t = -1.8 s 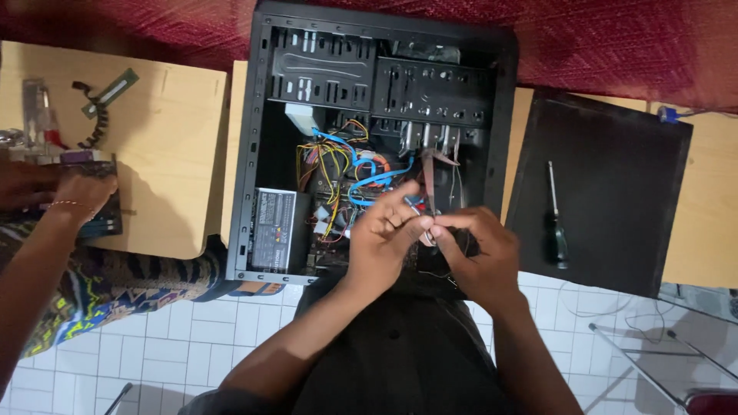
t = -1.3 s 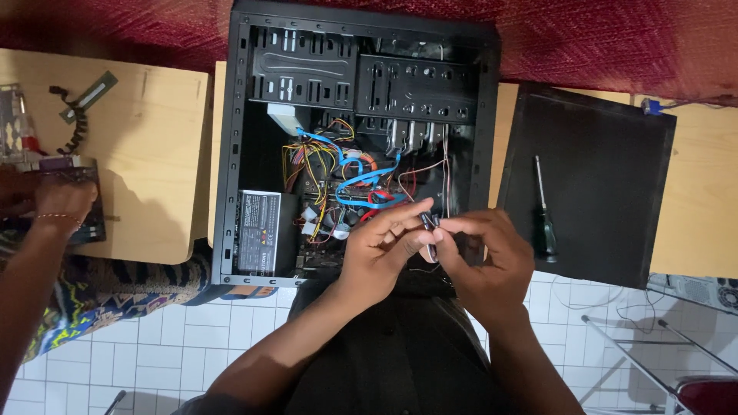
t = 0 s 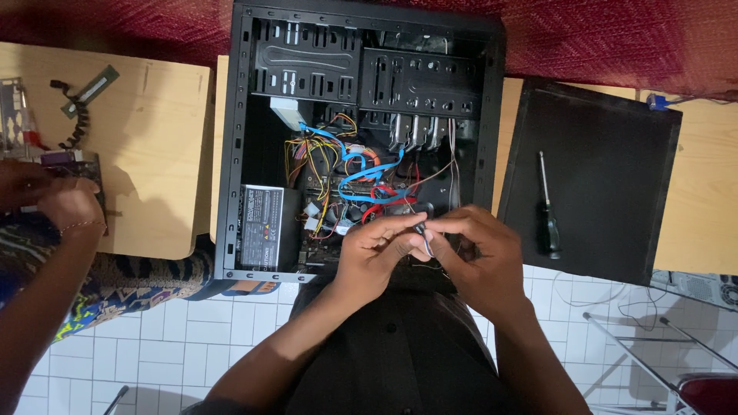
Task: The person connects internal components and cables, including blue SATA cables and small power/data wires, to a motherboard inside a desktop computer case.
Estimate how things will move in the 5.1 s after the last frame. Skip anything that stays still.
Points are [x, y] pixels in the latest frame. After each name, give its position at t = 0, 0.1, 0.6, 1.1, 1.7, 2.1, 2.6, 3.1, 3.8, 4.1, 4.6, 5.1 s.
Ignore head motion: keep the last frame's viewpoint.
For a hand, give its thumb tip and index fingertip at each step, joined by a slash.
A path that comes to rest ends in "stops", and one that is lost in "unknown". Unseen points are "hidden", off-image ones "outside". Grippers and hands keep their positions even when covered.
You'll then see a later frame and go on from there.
thin front-panel wire bundle: [438, 187] [438, 187] [442, 185] [433, 184] [425, 196] [429, 196] [441, 182] [439, 175] [450, 171] [457, 174] [469, 176] [466, 169]
left hand: [418, 239]/[421, 213] [419, 239]/[420, 214] [416, 241]/[418, 224] [408, 234]/[405, 217] [414, 234]/[411, 223] [385, 225]/[383, 205] [387, 227]/[382, 208] [379, 218]/[373, 203] [393, 222]/[389, 209] [417, 230]/[411, 205] [342, 193]/[341, 181] [313, 184]/[312, 174]
right hand: [429, 234]/[425, 217] [429, 235]/[423, 219] [425, 247]/[417, 231] [405, 237]/[407, 227] [411, 237]/[417, 232] [444, 239]/[445, 230] [464, 239]/[468, 231] [422, 246]/[424, 252] [424, 259]/[415, 256] [424, 233]/[423, 208] [525, 192]/[503, 178] [505, 199]/[492, 193]

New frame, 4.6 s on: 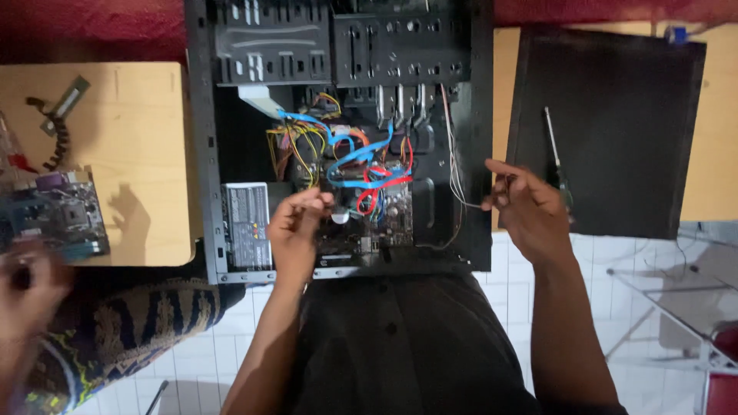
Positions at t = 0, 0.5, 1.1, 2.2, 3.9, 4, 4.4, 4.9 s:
thin front-panel wire bundle: [454, 167] [450, 161] [441, 159] [466, 145] [484, 137] [485, 135] [489, 134] [494, 130]
left hand: [321, 200]/[319, 188] [291, 193]/[289, 183] [279, 189]/[277, 182] [349, 195]/[353, 188] [329, 78]/[338, 91] unknown
right hand: [515, 179]/[491, 165] [494, 190]/[480, 184] [476, 194]/[471, 182] [520, 188]/[524, 187] [458, 187]/[456, 195] [455, 187]/[450, 194] [455, 187]/[452, 191] [458, 187]/[459, 189]

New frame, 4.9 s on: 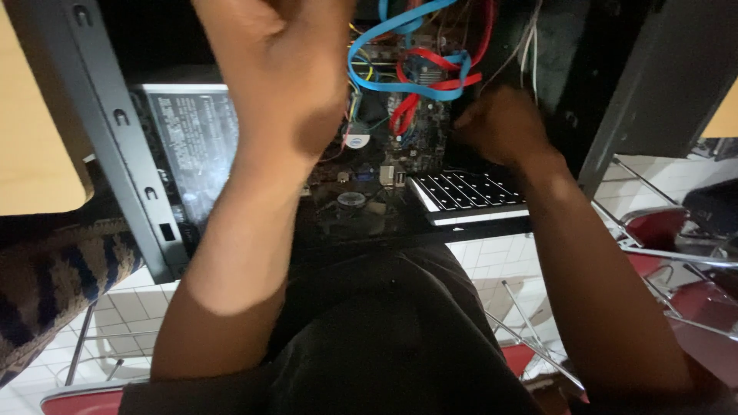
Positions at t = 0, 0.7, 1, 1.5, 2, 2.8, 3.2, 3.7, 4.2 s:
thin front-panel wire bundle: [527, 48] [529, 43] [530, 44] [516, 52] [512, 50] [521, 73] [514, 80] [514, 92] [516, 75]
left hand: [295, 47]/[307, 58] [301, 69]/[313, 77] [385, 38]/[409, 55] [415, 45]/[446, 61] [432, 164]/[435, 160] [440, 188]/[448, 170] [424, 182]/[445, 157] [431, 185]/[436, 189] [431, 177]/[422, 174]
right hand: [460, 127]/[460, 128] [462, 115]/[463, 124] [453, 119]/[457, 120] [473, 152]/[477, 152] [454, 129]/[454, 125] [467, 140]/[469, 130] [470, 136]/[467, 114] [488, 163]/[480, 168] [497, 174]/[500, 174]

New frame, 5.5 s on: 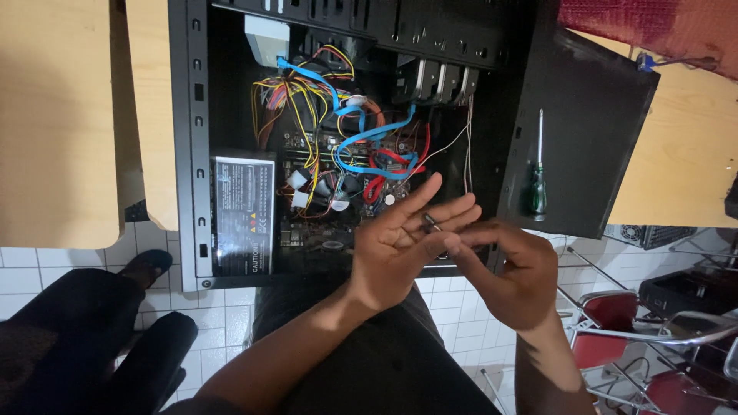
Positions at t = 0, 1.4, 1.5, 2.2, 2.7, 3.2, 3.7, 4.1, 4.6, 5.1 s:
left hand: [454, 240]/[442, 173] [401, 236]/[414, 236] [414, 243]/[424, 238] [445, 248]/[444, 251] [399, 207]/[409, 202] [434, 198]/[436, 197] [386, 187]/[398, 169] [374, 183]/[388, 178] [373, 182]/[391, 180] [378, 184]/[394, 179]
right hand: [450, 250]/[450, 237] [545, 203]/[539, 193] [534, 201]/[527, 187] [502, 194]/[497, 185] [445, 181]/[444, 182] [435, 197]/[435, 199] [437, 189]/[433, 185] stops

